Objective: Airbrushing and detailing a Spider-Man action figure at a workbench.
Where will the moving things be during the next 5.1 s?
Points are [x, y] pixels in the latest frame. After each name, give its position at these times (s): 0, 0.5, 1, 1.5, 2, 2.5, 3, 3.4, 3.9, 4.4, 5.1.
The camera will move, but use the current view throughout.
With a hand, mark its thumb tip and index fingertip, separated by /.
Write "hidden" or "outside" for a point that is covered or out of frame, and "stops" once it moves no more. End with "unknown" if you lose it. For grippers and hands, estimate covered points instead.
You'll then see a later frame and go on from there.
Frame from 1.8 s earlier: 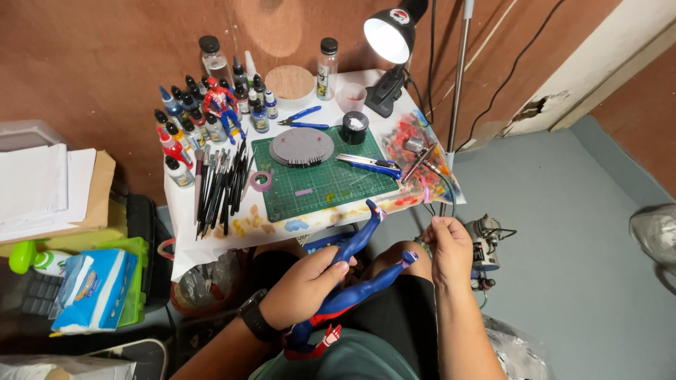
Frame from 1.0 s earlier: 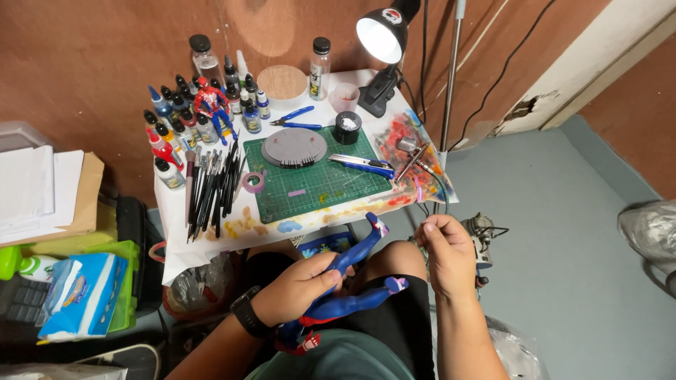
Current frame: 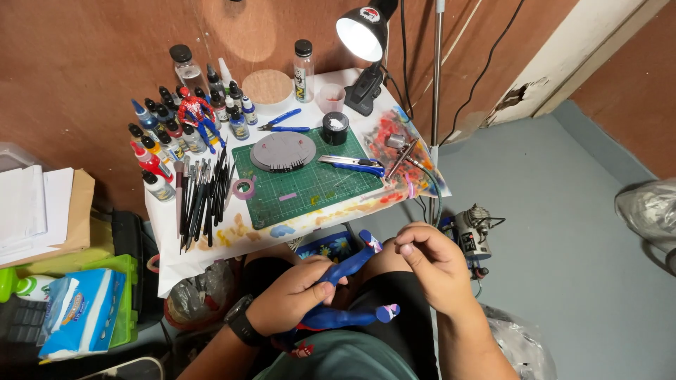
large Spider-Man figure: [314, 317] [315, 314] [301, 304] [298, 316] [305, 309] [305, 300] [305, 298] [307, 297] [307, 296] [310, 290] [313, 289]
small piece of purple masking tape: [375, 245] [375, 245] [375, 245] [375, 245] [375, 245] [355, 208] [354, 210] [358, 214] [359, 215] [364, 219] [368, 223]
left hand: [331, 281]/[345, 288] [332, 289]/[335, 279] [311, 258]/[336, 267] [310, 260]/[326, 284] [313, 257]/[336, 279] [325, 258]/[337, 277] [320, 258]/[336, 274] [318, 256]/[338, 276] [321, 255]/[338, 273] [323, 257]/[339, 258] [328, 260]/[344, 259]
right hand: [405, 246]/[399, 244] [397, 263]/[391, 261] [379, 232]/[379, 222] [348, 223]/[347, 215] [354, 221]/[355, 217] [358, 219]/[357, 219] [357, 220]/[356, 218] [361, 222]/[361, 226] [361, 224]/[361, 222] [369, 227]/[368, 231] [375, 232]/[379, 239]

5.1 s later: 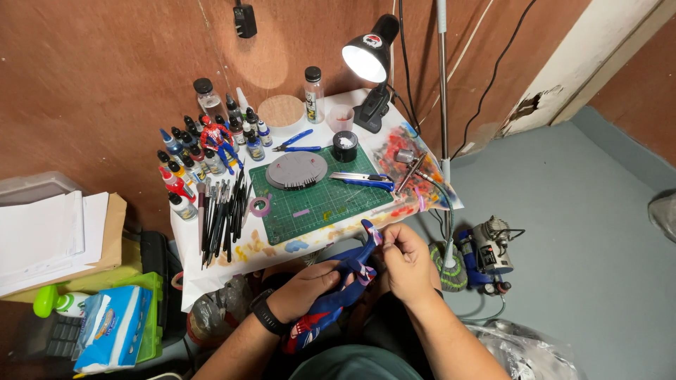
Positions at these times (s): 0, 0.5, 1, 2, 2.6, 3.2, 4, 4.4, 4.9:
large Spider-Man figure: [327, 302] [329, 302] [330, 302] [328, 308] [329, 309] [327, 308] [325, 318] [321, 313] [317, 308]
small piece of purple masking tape: [377, 235] [377, 237] [381, 238] [384, 245] [386, 252] [386, 255] [393, 239] [426, 199] [418, 202]
left hand: [341, 273]/[357, 273] [341, 273]/[356, 270] [344, 274]/[354, 284] [342, 275]/[339, 290] [338, 277]/[325, 290] [334, 274]/[317, 289] [334, 285]/[320, 298] [329, 280]/[317, 297] [328, 273]/[339, 291]
right hand: [386, 245]/[390, 251] [383, 243]/[381, 246] [383, 242]/[385, 250] [387, 247]/[384, 258] [391, 257]/[396, 260] [390, 254]/[392, 242] [401, 240]/[402, 245] [437, 200]/[434, 199] [418, 207]/[420, 196]

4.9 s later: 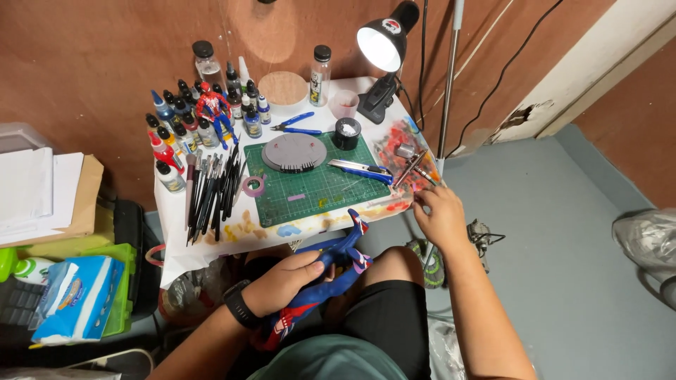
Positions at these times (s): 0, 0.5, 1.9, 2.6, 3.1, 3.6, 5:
large Spider-Man figure: [308, 297] [314, 297] [424, 161] [386, 165] [338, 123] [363, 124] [376, 143]
left hand: [323, 262]/[332, 280] [327, 262]/[335, 274] [333, 213]/[335, 219] [378, 193]/[387, 187] [349, 152]/[362, 135] [375, 161]/[384, 144] [392, 196]/[399, 168]
right hand: [414, 204]/[417, 193] [409, 233]/[399, 232] [395, 227]/[387, 225] [372, 226]/[365, 212] [390, 302]/[388, 308] [382, 306]/[384, 314] [382, 305]/[385, 313]

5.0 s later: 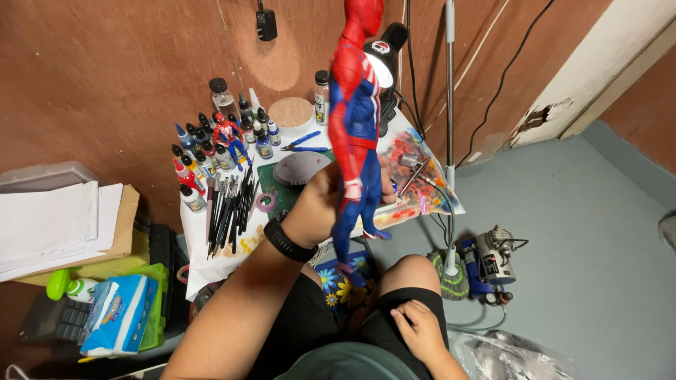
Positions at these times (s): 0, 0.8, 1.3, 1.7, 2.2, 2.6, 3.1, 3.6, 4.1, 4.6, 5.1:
large Spider-Man figure: [356, 150] [344, 147] [346, 188] [340, 235] [349, 286] [343, 291] [358, 292] [367, 303] [356, 307] [348, 300] [349, 303]
left hand: [373, 196]/[381, 171] [340, 176]/[346, 157] [357, 204]/[369, 196] [334, 222]/[347, 211] [343, 238]/[363, 239] [366, 263]/[373, 255] [378, 301]/[372, 277] [386, 306]/[373, 292] [363, 263]/[383, 256] [351, 266]/[369, 277] [360, 276]/[370, 262]
right hand: [394, 311]/[398, 319] [398, 298]/[396, 293] [360, 255]/[362, 226] [369, 249]/[368, 237] [375, 254]/[367, 251] [366, 266]/[366, 258] [364, 276]/[360, 273] [371, 284]/[361, 276] [371, 288]/[358, 263] [417, 265]/[414, 258] [415, 266]/[409, 264]

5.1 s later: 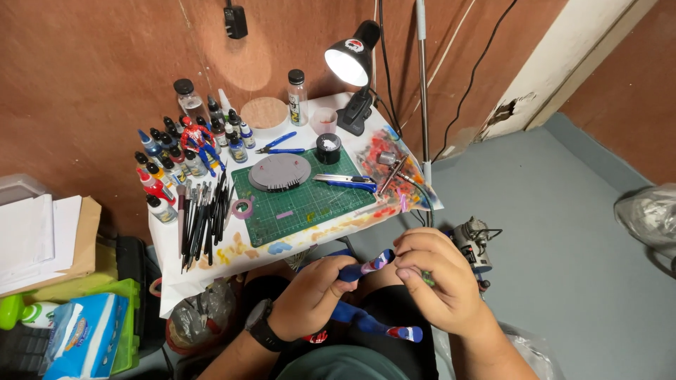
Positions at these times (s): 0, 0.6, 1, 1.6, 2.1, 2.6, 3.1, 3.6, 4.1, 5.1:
large Spider-Man figure: [338, 308] [331, 305] [322, 297] [270, 278] [337, 304] [348, 302] [354, 295] [355, 294] [352, 292] [338, 291]
small piece of purple masking tape: [373, 265] [373, 265] [373, 265] [373, 265] [373, 265] [373, 265] [363, 217] [364, 217] [360, 221] [403, 195]
left hand: [348, 280]/[357, 265] [346, 286]/[360, 276] [336, 287]/[356, 276] [346, 273]/[349, 270] [334, 246]/[353, 245] [344, 245]/[363, 248] [352, 244]/[369, 245] [354, 247]/[369, 247] [348, 240]/[358, 217] [333, 240]/[348, 241]
right hand: [404, 268]/[399, 266] [397, 273]/[391, 272] [406, 268]/[397, 266] [414, 274]/[405, 266] [395, 235]/[393, 227] [368, 223]/[367, 214] [372, 219]/[374, 224] [374, 221]/[373, 226] [366, 224]/[366, 224] [405, 198]/[410, 198]

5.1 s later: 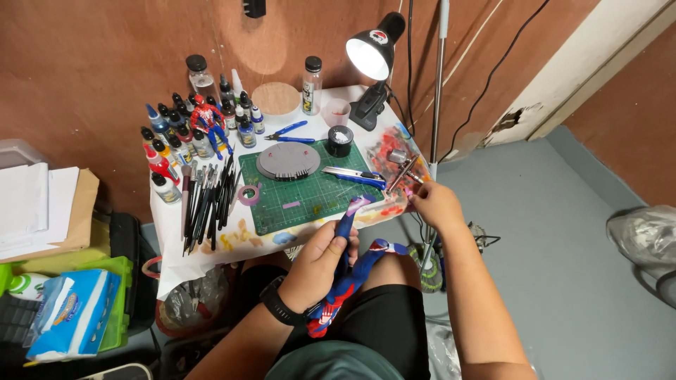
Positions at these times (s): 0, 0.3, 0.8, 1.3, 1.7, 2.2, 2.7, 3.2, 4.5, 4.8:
large Spider-Man figure: [344, 287] [344, 293] [353, 292] [352, 290] [354, 290] [352, 290] [357, 298] [345, 289] [177, 307] [189, 304]
left hand: [342, 235]/[358, 237] [345, 241]/[365, 244] [359, 249]/[370, 252] [358, 259]/[366, 245] [359, 261]/[367, 248] [356, 259]/[364, 250] [359, 249]/[375, 252] [339, 248]/[358, 244] [160, 275]/[187, 272] [180, 265]/[197, 265]
right hand: [413, 198]/[416, 199] [423, 195]/[420, 200] [399, 233]/[390, 225] [396, 240]/[390, 246] [397, 246]/[391, 245] [401, 247]/[395, 244] [388, 243]/[389, 237] [404, 223]/[400, 215] [239, 174]/[231, 177] [239, 169]/[233, 169]

